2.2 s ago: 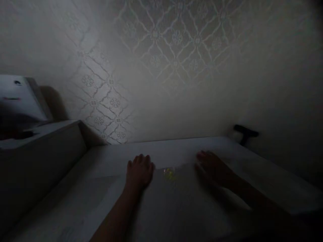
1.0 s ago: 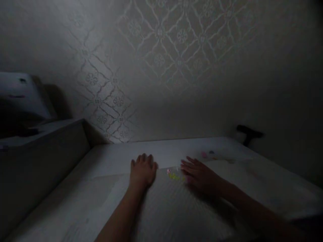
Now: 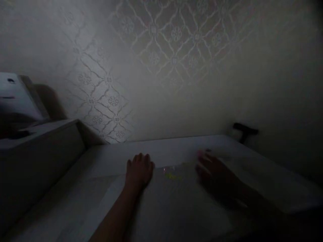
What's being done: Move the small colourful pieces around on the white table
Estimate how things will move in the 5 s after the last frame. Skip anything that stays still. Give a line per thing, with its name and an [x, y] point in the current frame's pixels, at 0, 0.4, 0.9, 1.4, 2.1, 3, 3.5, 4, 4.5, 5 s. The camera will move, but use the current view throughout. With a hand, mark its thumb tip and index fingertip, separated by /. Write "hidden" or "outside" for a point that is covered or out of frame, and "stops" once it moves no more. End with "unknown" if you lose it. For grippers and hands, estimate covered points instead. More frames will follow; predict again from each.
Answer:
yellow small piece: [170, 176] [170, 176] [170, 176] [170, 176] [170, 176] [170, 176] [170, 176] [166, 174] [207, 163] [207, 161]
orange-yellow small piece: [201, 162] [210, 157] stops
right hand: [201, 177]/[198, 173] [180, 195]/[174, 179] [200, 175]/[196, 173] [206, 166]/[201, 165] [175, 193]/[168, 178] [206, 173]/[203, 167] [191, 182]/[187, 179] [173, 193]/[167, 179] [207, 177]/[202, 169] [207, 170]/[203, 164]

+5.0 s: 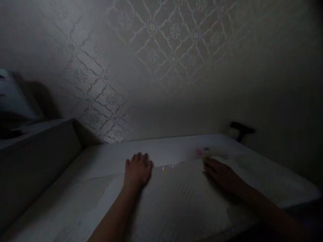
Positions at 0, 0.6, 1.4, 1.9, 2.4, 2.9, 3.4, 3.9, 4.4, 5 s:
shiny pink small piece: [164, 169] [164, 169] [164, 169] [180, 172] hidden hidden hidden hidden hidden hidden
left hand: [150, 161]/[147, 156] [150, 161]/[147, 157] [150, 161]/[147, 156] [150, 161]/[147, 156] [149, 161]/[146, 156] [149, 162]/[146, 156] [156, 182]/[149, 170] [154, 184]/[147, 173] stops
right hand: [206, 168]/[201, 162] [170, 193]/[162, 179] [181, 171]/[175, 166] [184, 176]/[181, 181] unknown

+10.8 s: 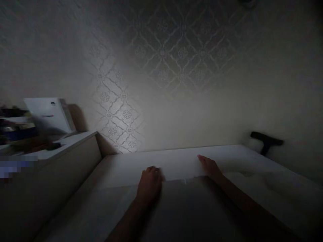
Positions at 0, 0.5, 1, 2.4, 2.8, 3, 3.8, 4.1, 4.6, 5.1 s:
left hand: [158, 175]/[160, 171] [139, 167]/[143, 161] [128, 167]/[132, 161] [145, 171]/[142, 164] [141, 168]/[144, 164] [137, 165]/[140, 160] [159, 187]/[159, 176] stops
right hand: [200, 157]/[195, 158] [155, 159]/[152, 164] [140, 156]/[135, 162] [203, 186]/[199, 177] [203, 186]/[199, 178] [203, 186]/[200, 178] [203, 184]/[199, 177] stops

